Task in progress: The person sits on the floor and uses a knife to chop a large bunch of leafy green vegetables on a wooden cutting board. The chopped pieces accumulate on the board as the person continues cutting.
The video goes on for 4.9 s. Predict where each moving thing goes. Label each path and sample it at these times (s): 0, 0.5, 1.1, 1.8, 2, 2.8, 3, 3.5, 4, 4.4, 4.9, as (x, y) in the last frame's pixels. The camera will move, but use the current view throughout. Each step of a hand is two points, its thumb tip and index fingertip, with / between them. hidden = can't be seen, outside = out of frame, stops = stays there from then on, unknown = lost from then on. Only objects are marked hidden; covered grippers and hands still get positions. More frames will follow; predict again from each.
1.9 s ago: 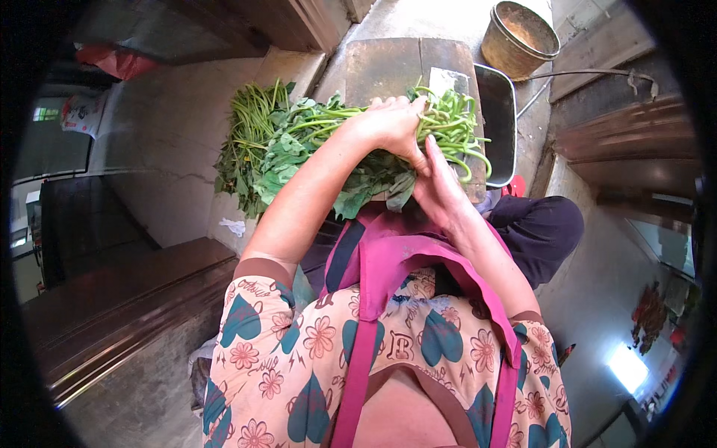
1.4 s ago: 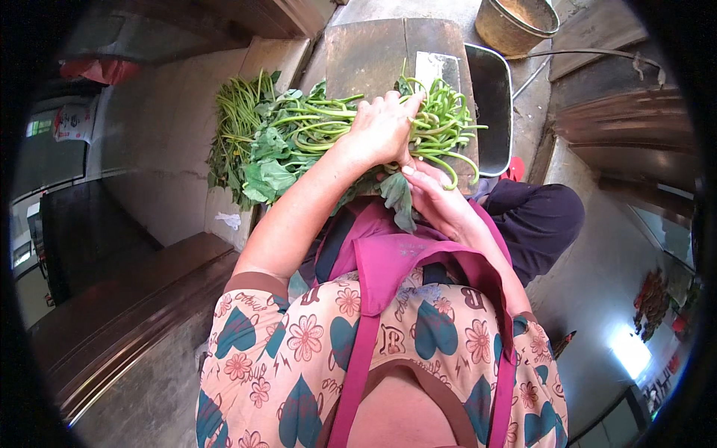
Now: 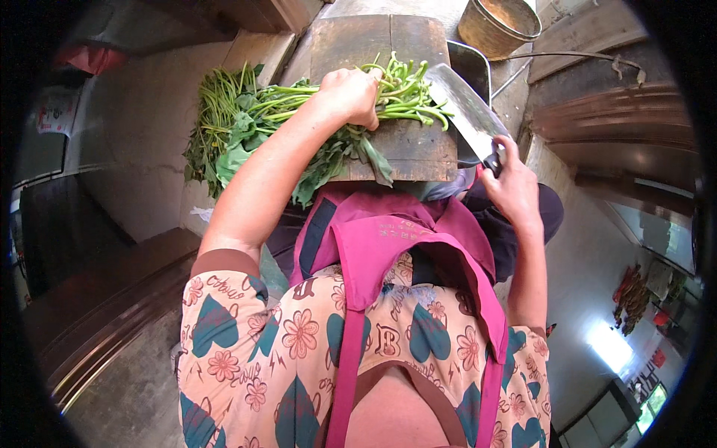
bunch of leafy green stems: (319, 112) (310, 111) (298, 111) (296, 112) (294, 110) (296, 117) (299, 114) (299, 113) (305, 131) (303, 130) (297, 129)
metal cleaver: (465, 112) (466, 64) (422, 50) (400, 56) (422, 43) (414, 57) (427, 60) (459, 59) (406, 62) (433, 47) (381, 60)
left hand: (370, 122)/(373, 77) (365, 129)/(362, 101) (372, 129)/(370, 99) (369, 130)/(365, 103) (372, 130)/(369, 103) (375, 125)/(367, 100) (381, 127)/(371, 100) (383, 124)/(373, 99) (384, 136)/(375, 93) (387, 147)/(382, 91) (371, 134)/(387, 97)
right hand: (489, 170)/(502, 139) (480, 130)/(489, 106) (445, 102)/(458, 98) (430, 105)/(440, 94) (444, 92)/(453, 82) (441, 112)/(451, 105) (443, 124)/(453, 115) (449, 129)/(464, 119) (431, 118)/(443, 110) (444, 99)/(454, 88) (422, 103)/(435, 94)

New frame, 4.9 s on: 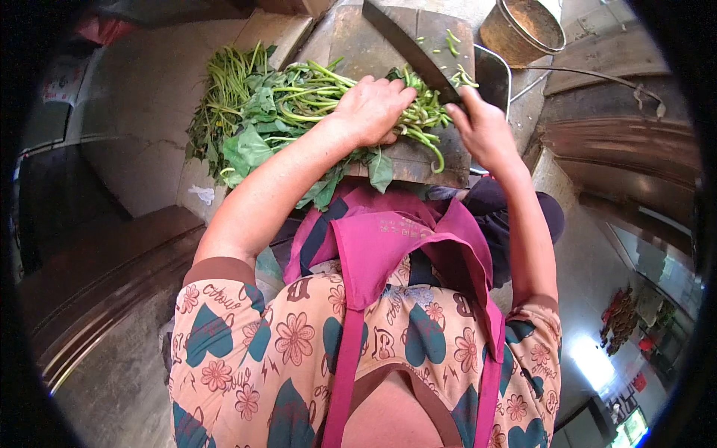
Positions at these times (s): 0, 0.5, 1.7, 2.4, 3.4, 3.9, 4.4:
metal cleaver: (412, 53) (424, 57) (431, 69) (438, 67) (467, 88) (498, 77) (480, 69)
left hand: (389, 128)/(411, 91) (396, 129)/(404, 91) (400, 125)/(396, 86) (405, 130)/(419, 79) (403, 104)/(397, 56) (407, 118)/(395, 80) (409, 109)/(394, 74)
right hand: (449, 103)/(462, 96) (448, 110)/(461, 105) (462, 123)/(474, 113) (484, 108)/(494, 101) (460, 154)/(475, 149) (490, 147)/(500, 132) (463, 129)/(477, 120)

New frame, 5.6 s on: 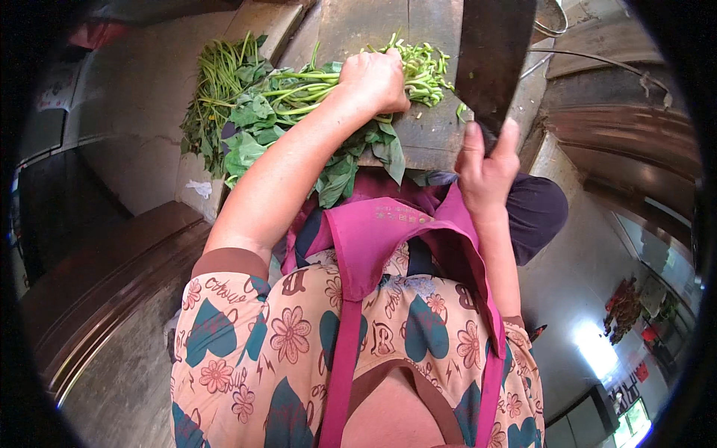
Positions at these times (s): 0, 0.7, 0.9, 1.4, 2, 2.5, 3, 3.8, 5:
metal cleaver: (493, 58) (440, 34) (461, 34) (424, 30) (440, 37) (423, 55) (426, 36) (461, 39) (451, 50)
left hand: (397, 99)/(386, 67) (399, 107)/(394, 73) (403, 107)/(396, 72) (401, 105)/(394, 70) (402, 109)/(405, 70) (404, 108)/(413, 62) (399, 99)/(393, 59) (401, 106)/(394, 69) (405, 106)/(390, 72)
right hand: (459, 122)/(474, 109) (449, 79)/(465, 74) (455, 79)/(471, 76) (446, 76)/(461, 72) (456, 83)/(470, 83) (467, 103)/(480, 93) (455, 87)/(467, 76) (463, 88)/(479, 79) (452, 123)/(467, 111)

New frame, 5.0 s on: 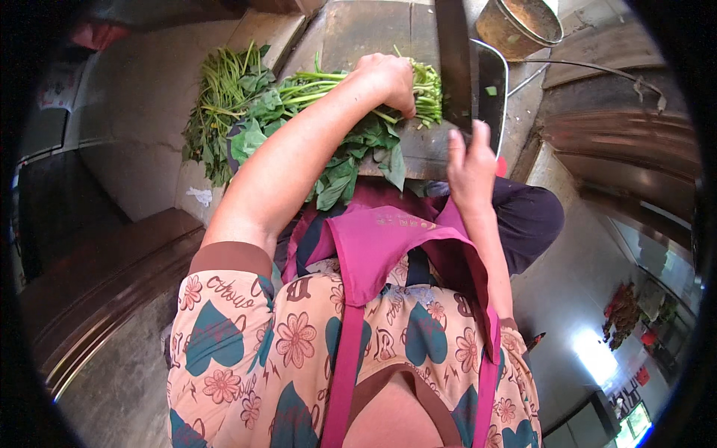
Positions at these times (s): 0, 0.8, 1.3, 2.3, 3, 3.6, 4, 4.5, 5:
bunch of leafy green stems: (319, 101) (323, 97) (324, 99) (322, 101) (323, 105) (321, 92) (318, 70) (319, 74) (320, 82)
metal cleaver: (454, 62) (479, 64) (470, 65) (487, 65) (421, 52) (422, 46) (416, 51) (457, 47) (418, 40)
left hand: (409, 115)/(395, 82) (410, 114)/(394, 81) (411, 110)/(397, 75) (407, 118)/(397, 82) (405, 117)/(398, 55) (381, 98)/(389, 72) (371, 94)/(393, 69) (376, 95)/(393, 69) (380, 91)/(393, 70)
right hand: (454, 132)/(469, 120) (450, 125)/(467, 112) (462, 127)/(478, 116) (465, 113)/(479, 102) (435, 106)/(452, 103) (450, 109)/(462, 97) (446, 107)/(458, 97) (457, 97)/(473, 90) (441, 88)/(457, 84)

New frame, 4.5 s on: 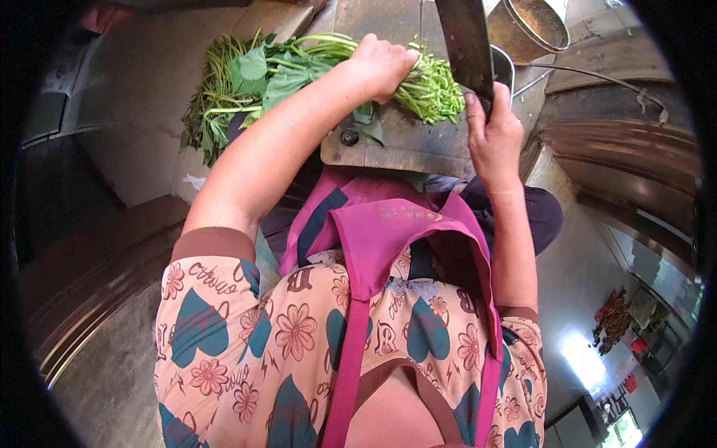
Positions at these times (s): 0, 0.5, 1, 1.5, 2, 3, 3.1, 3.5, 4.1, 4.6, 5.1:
bunch of leafy green stems: (325, 65) (326, 73) (327, 85) (328, 92) (329, 91) (330, 91) (330, 91) (331, 92) stops
metal cleaver: (466, 45) (428, 36) (470, 54) (470, 52) (460, 53) (449, 45) (428, 42) (449, 39) (436, 46) (484, 61) (464, 56)
left hand: (382, 88)/(400, 64) (385, 85)/(399, 65) (394, 92)/(395, 67) (395, 92)/(394, 69) (394, 96)/(392, 70) (396, 98)/(391, 72) (395, 95)/(391, 69) (398, 96)/(393, 68) (406, 100)/(394, 70) (417, 101)/(398, 67) (417, 101)/(397, 68)
right hand: (464, 94)/(479, 87) (448, 84)/(464, 81) (457, 109)/(472, 100) (467, 106)/(482, 99) (446, 111)/(463, 99) (441, 104)/(459, 94) (441, 98)/(458, 90) (450, 85)/(469, 77) (448, 97)/(462, 91) (460, 116)/(476, 105) (461, 115)/(477, 103)

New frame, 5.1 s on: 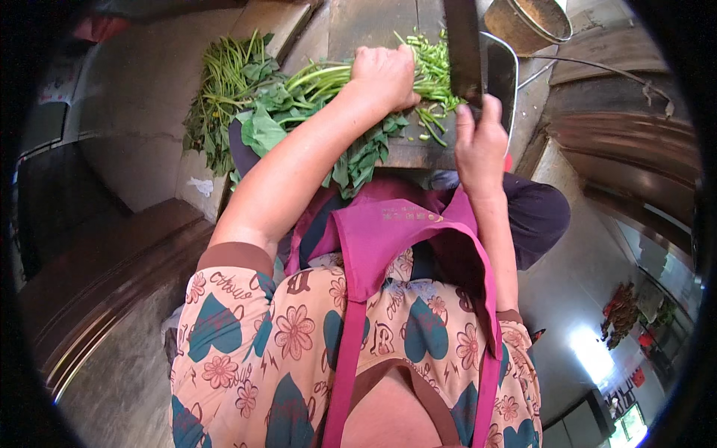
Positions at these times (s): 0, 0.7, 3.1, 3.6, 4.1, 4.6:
metal cleaver: (464, 50) (470, 42) (423, 47) (432, 49) (441, 52) (459, 54)
left hand: (417, 96)/(396, 62) (415, 93)/(395, 61) (386, 108)/(394, 78) stops
right hand: (461, 110)/(478, 98) (467, 85)/(485, 80) (439, 102)/(452, 93) (452, 103)/(465, 98) (453, 104)/(466, 94) (454, 108)/(474, 93)

